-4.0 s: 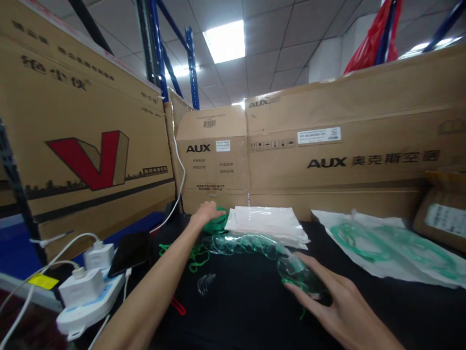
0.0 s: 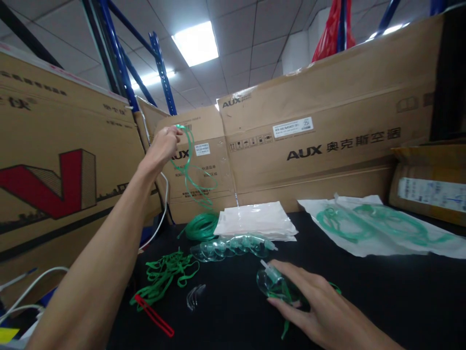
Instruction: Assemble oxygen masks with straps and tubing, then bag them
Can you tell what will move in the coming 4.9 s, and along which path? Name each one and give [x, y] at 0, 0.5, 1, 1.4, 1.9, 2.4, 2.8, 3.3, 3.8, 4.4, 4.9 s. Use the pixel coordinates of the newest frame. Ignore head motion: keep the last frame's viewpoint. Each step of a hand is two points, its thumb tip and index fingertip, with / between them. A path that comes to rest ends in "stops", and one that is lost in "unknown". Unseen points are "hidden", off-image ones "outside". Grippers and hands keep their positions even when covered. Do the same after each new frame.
clear oxygen mask with green strap: [278, 287] [276, 284] [276, 284] [278, 287] [277, 288] [277, 288] [300, 275] [355, 299] [369, 330] [350, 327] [339, 347]
coil of green oxygen tubing: hidden hidden [192, 188] [200, 224] [200, 223] [185, 171] [182, 137] [290, 267] [289, 303] [287, 302] [286, 306]
right hand: [277, 300]/[266, 268] [279, 298]/[266, 268] [278, 298]/[265, 270] [276, 300]/[266, 271] [277, 302]/[266, 268] [276, 303]/[266, 269] [280, 280]/[285, 269] [319, 274]/[311, 280] [338, 336]/[327, 314] [324, 327]/[313, 315] [321, 349]/[299, 308]

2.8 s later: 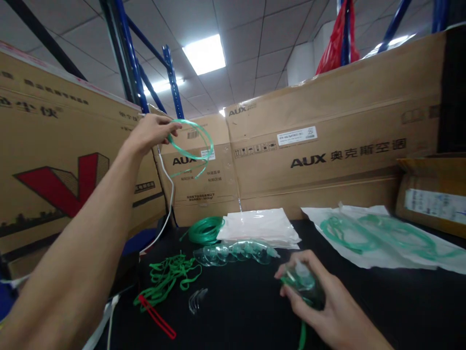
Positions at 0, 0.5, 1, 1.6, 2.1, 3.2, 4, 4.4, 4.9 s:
clear oxygen mask with green strap: [302, 283] [357, 310] [371, 343] [353, 339] outside [288, 273] [290, 288] stops
coil of green oxygen tubing: [191, 144] [292, 274] [291, 311] [290, 310] [288, 315] [267, 310] [265, 309] stops
left hand: [180, 122]/[176, 133] [265, 248]/[261, 266] [251, 280]/[260, 270] [253, 295]/[255, 294] [246, 324]/[256, 328] [262, 308]/[269, 302] [261, 284]/[264, 284] [259, 284]/[263, 283] [262, 285]/[267, 290]
right hand: [282, 287]/[287, 276] [321, 283]/[313, 289] [340, 347]/[328, 324] [326, 338]/[315, 325] outside/[300, 317] [274, 286]/[269, 258] [285, 301]/[277, 278] [281, 302]/[276, 283] [284, 300]/[277, 283]

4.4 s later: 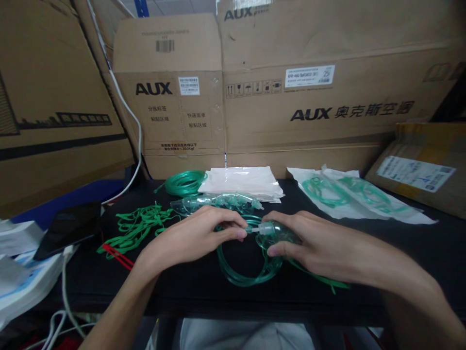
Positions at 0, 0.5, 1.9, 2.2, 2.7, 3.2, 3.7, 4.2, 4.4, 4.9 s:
clear oxygen mask with green strap: [275, 236] [276, 236] [271, 224] [273, 219] [269, 217] [259, 214] [262, 212] [262, 215] [263, 214] [263, 219]
coil of green oxygen tubing: [248, 253] [249, 253] [245, 256] [242, 258] [241, 260] [241, 263] [241, 267] [247, 288] [246, 289] [251, 295]
left hand: [245, 233]/[248, 232] [249, 235]/[252, 238] [247, 218]/[248, 221] [249, 216]/[249, 213] [243, 211]/[245, 215] [239, 205]/[235, 226] [241, 206]/[243, 209] [243, 208]/[246, 207] [241, 209]/[247, 208] [246, 210]/[242, 220]
right hand: [267, 248]/[260, 232] [270, 246]/[261, 232] [256, 234]/[261, 231] [255, 213]/[267, 230] [253, 216]/[258, 224] [248, 223]/[246, 204] [250, 213]/[253, 213] [255, 210]/[258, 221] [252, 209]/[257, 216] [249, 228]/[241, 212]

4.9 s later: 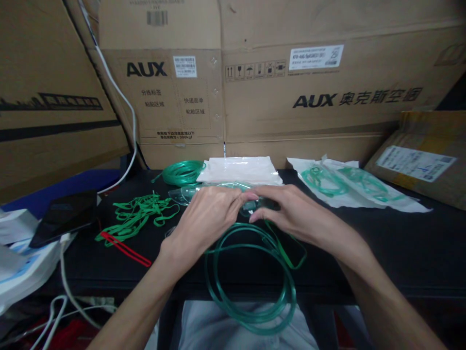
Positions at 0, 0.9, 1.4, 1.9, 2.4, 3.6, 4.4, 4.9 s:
clear oxygen mask with green strap: [262, 206] [273, 207] [285, 189] [301, 165] [344, 155] [243, 229] [231, 252] [230, 286]
coil of green oxygen tubing: [250, 278] [253, 273] [245, 240] [257, 238] [256, 253] [264, 262] [264, 261] [265, 274]
left hand: [245, 197]/[241, 207] [233, 245]/[232, 232] [220, 198]/[220, 201] [235, 200]/[223, 193] [224, 224]/[227, 218] [228, 220]/[238, 217] [253, 218]/[238, 226] [244, 243]/[241, 238]
right hand: [248, 215]/[240, 200] [258, 221]/[257, 198] [267, 199]/[266, 178] [287, 174]/[278, 151] [311, 158]/[339, 131] [266, 226]/[219, 208] unknown

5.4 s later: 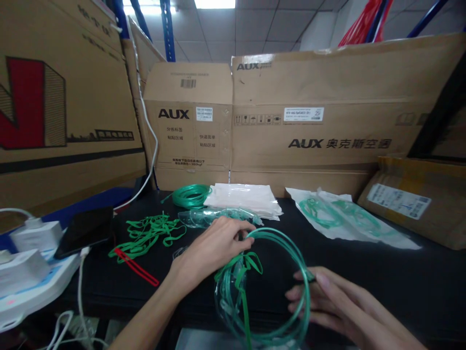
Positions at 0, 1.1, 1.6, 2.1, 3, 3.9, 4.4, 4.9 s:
clear oxygen mask with green strap: [232, 290] [271, 245] [296, 235] [300, 231] [339, 290] [358, 282] [350, 287] [357, 298]
coil of green oxygen tubing: [265, 289] [301, 241] [329, 236] [331, 230] [374, 309] [354, 273] [341, 280] [340, 287]
white and clear packaging bag: [243, 197] [243, 197] [243, 197] [258, 202] [317, 222] [311, 223] [305, 225] [301, 233]
left hand: [254, 240]/[258, 234] [255, 185]/[250, 186] [279, 201]/[273, 195] unknown

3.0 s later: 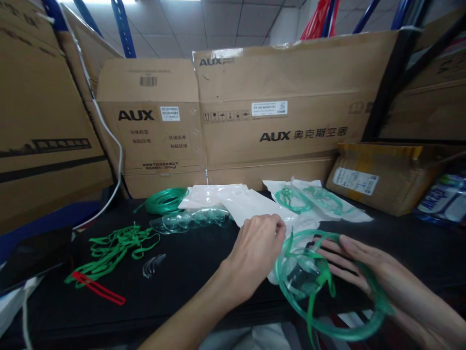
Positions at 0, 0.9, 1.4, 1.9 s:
clear oxygen mask with green strap: [304, 272] [320, 262] [311, 269] [317, 277]
coil of green oxygen tubing: [331, 284] [316, 255] [304, 263] [303, 270]
white and clear packaging bag: [266, 216] [259, 218] [257, 221] [251, 229]
left hand: [283, 228]/[286, 233] [313, 245]/[315, 249] [317, 261]/[316, 260] [308, 249]/[307, 252]
right hand: [332, 235]/[327, 238] [336, 234]/[328, 227] [322, 240]/[319, 239] [326, 280]/[314, 267]

